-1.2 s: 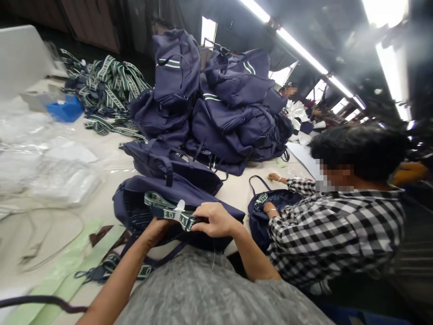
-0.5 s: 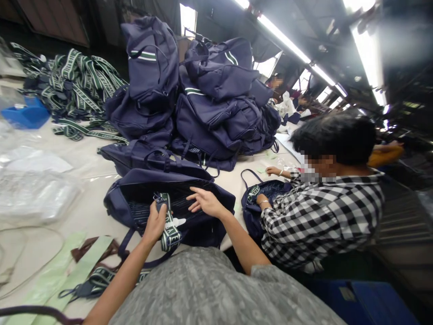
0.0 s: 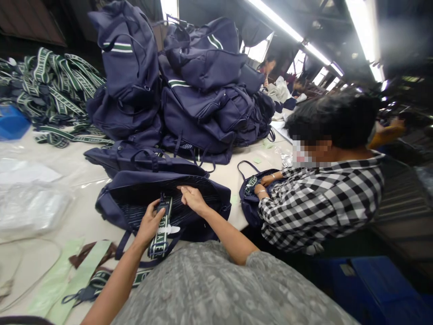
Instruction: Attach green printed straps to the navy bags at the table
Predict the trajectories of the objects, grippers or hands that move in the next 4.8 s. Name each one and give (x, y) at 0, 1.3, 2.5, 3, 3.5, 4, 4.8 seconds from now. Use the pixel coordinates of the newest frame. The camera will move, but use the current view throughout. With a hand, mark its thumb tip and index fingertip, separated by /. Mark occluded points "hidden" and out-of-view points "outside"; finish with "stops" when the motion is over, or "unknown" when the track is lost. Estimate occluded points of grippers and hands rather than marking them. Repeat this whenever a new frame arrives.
folded green printed strap: (161, 230) (164, 239) (162, 236) (166, 218) (160, 212) (162, 213) (164, 220)
left hand: (167, 208)/(161, 199) (179, 206)/(178, 201) (174, 200)/(174, 204) (168, 185)/(167, 183) (157, 180)/(155, 176) (162, 181)/(162, 182) (166, 195)/(165, 194)
right hand: (182, 188)/(176, 187) (178, 202)/(182, 204) (174, 202)/(175, 202) (165, 181)/(166, 184) (157, 175)/(157, 176) (160, 184)/(160, 176) (164, 194)/(170, 194)

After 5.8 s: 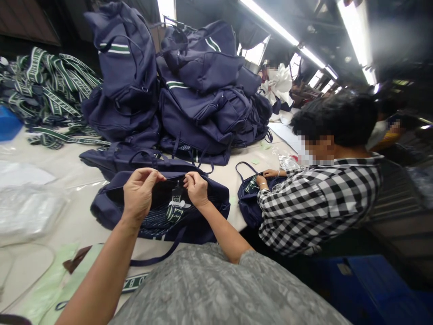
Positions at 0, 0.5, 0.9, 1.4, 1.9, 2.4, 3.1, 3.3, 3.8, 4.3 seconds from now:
folded green printed strap: (175, 208) (178, 202) (174, 207) (178, 209) (182, 207) (184, 204) (186, 209) stops
left hand: (159, 173)/(157, 173) (169, 199)/(166, 202) (173, 202)/(172, 203) (176, 205)/(174, 205) (185, 202)/(184, 202) (192, 199)/(189, 198) (193, 194)/(190, 195) (192, 195)/(190, 197) (193, 197)/(191, 198) (197, 196)/(194, 198)
right hand: (188, 176)/(185, 178) (174, 211)/(174, 214) (171, 204)/(174, 198) (178, 201)/(177, 201) (202, 198)/(199, 197) (195, 192)/(195, 196) (195, 196)/(195, 196) (196, 199)/(196, 198) (197, 199)/(196, 200) (197, 200)/(196, 202)

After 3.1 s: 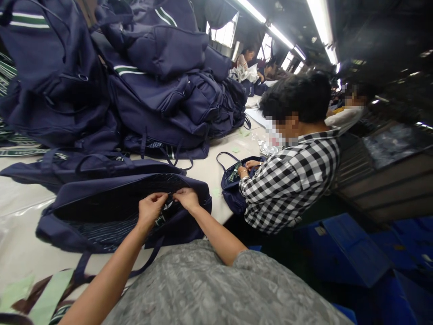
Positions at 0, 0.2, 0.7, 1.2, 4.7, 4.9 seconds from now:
right hand: (173, 195)/(174, 196) (175, 198)/(175, 198) (175, 199)/(175, 200) (176, 199)/(175, 202) (169, 198)/(167, 198) (166, 200)/(165, 202)

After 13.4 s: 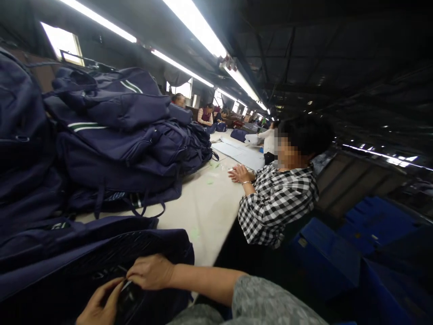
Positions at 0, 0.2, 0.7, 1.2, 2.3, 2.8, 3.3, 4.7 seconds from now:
folded green printed strap: (127, 288) (129, 289) (126, 287) (125, 287) (129, 287) (124, 291) (120, 293) (93, 315)
navy bag with striped lining: (91, 280) (91, 280) (91, 280) (91, 280) (91, 280) (91, 280) (91, 280) outside
left hand: (123, 283)/(120, 282) (125, 282)/(125, 280) (128, 279)/(127, 278) (130, 279)/(128, 278) (129, 277)/(127, 274) (128, 279)/(131, 279) (102, 296)/(111, 291) outside
right hand: (129, 279)/(128, 276) (133, 274)/(130, 276) (134, 273)/(133, 275) (133, 274)/(130, 277) (133, 271)/(131, 275) (131, 275)/(132, 279) (151, 263)/(144, 265) (141, 247)/(143, 231)

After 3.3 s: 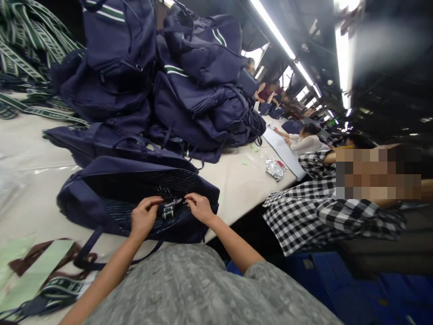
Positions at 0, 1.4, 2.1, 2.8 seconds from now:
folded green printed strap: (168, 208) (155, 210) (172, 206) hidden
navy bag with striped lining: (138, 199) (142, 202) (155, 193) (146, 199)
left hand: (159, 202)/(163, 203) (144, 227)/(158, 223) (144, 222)/(159, 216) (138, 215)/(143, 208)
right hand: (189, 200)/(184, 199) (187, 186)/(190, 175) (199, 168)/(203, 162) (163, 211)/(166, 188)

